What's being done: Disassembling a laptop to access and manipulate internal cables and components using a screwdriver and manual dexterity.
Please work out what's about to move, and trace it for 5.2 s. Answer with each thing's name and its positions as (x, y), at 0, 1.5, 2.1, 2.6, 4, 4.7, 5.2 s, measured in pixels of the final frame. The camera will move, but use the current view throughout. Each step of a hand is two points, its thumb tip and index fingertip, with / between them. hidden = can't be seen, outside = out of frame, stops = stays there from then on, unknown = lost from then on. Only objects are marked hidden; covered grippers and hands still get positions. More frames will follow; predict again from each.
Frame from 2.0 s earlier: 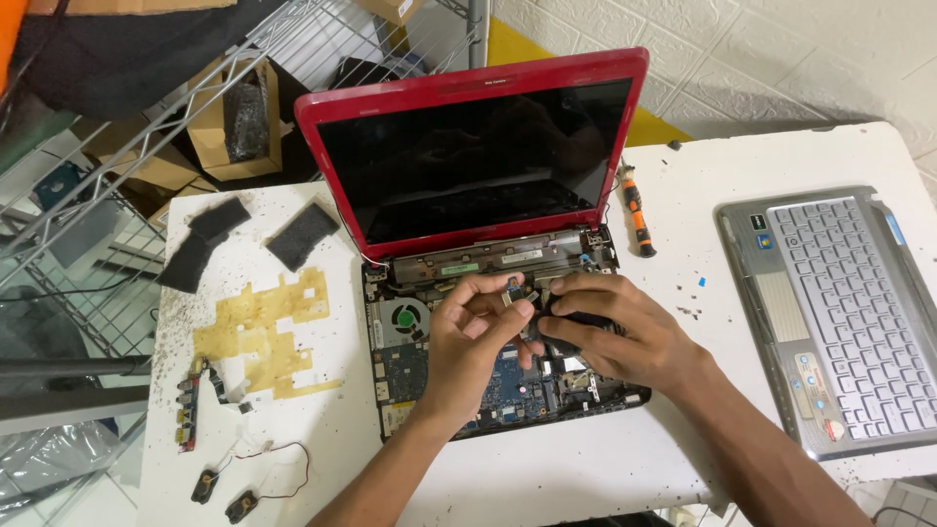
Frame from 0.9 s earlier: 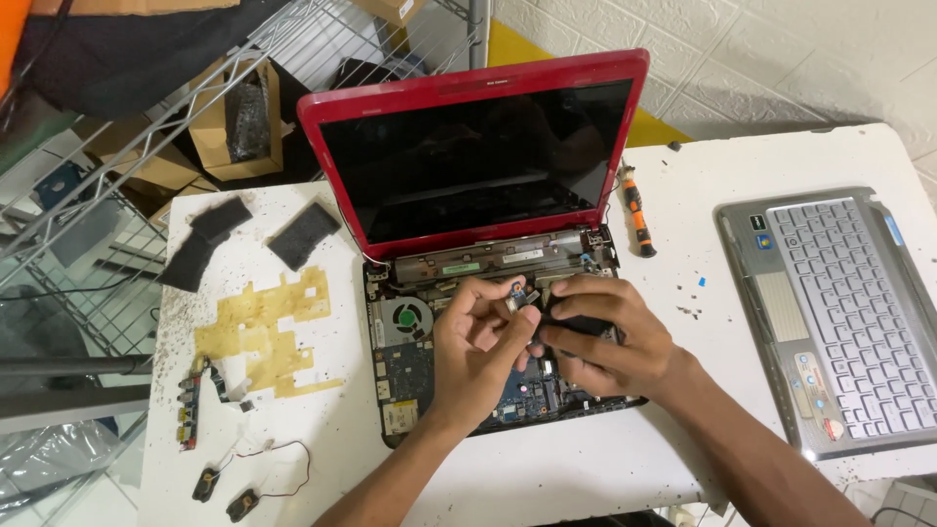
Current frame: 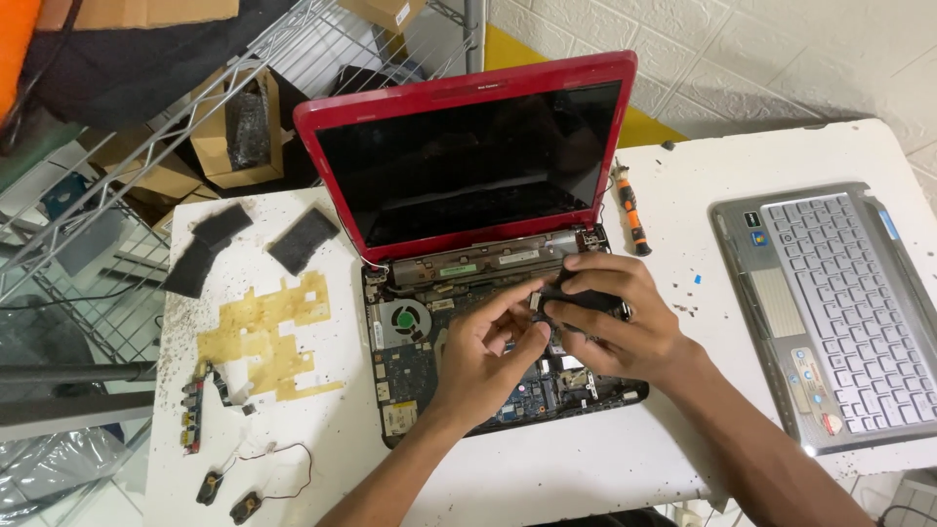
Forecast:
left hand: (548, 334)/(542, 280) (558, 347)/(529, 297) (560, 348)/(530, 311) (568, 353)/(534, 309) (559, 347)/(527, 302) (563, 350)/(525, 298) (563, 350)/(528, 294)
right hand: (567, 309)/(551, 314) (557, 330)/(547, 326) (556, 328)/(547, 328) (559, 339)/(548, 338) (548, 332)/(539, 333) (558, 320)/(540, 327) (568, 296)/(549, 312)

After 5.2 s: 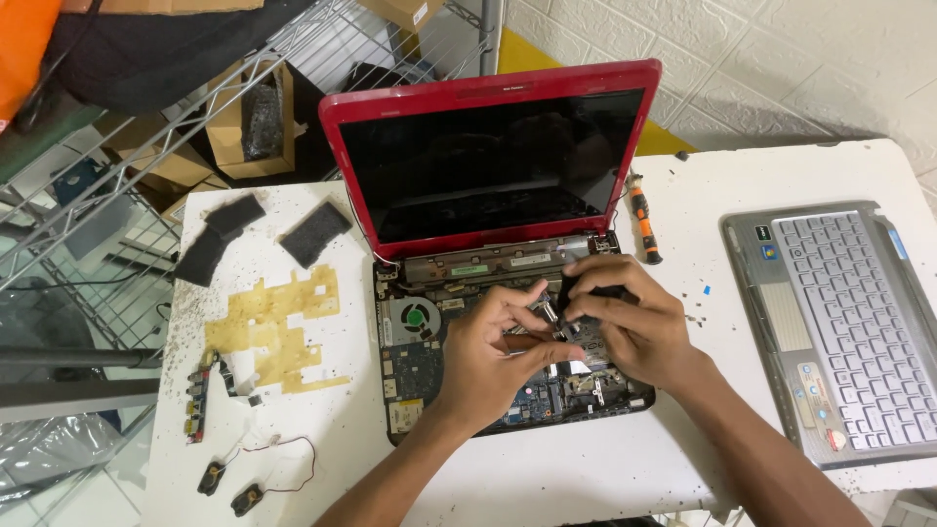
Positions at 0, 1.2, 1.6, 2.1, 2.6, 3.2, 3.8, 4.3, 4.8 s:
left hand: (578, 352)/(544, 296) (575, 352)/(543, 292) (574, 347)/(545, 278) (572, 348)/(546, 274) (573, 347)/(546, 279) stops

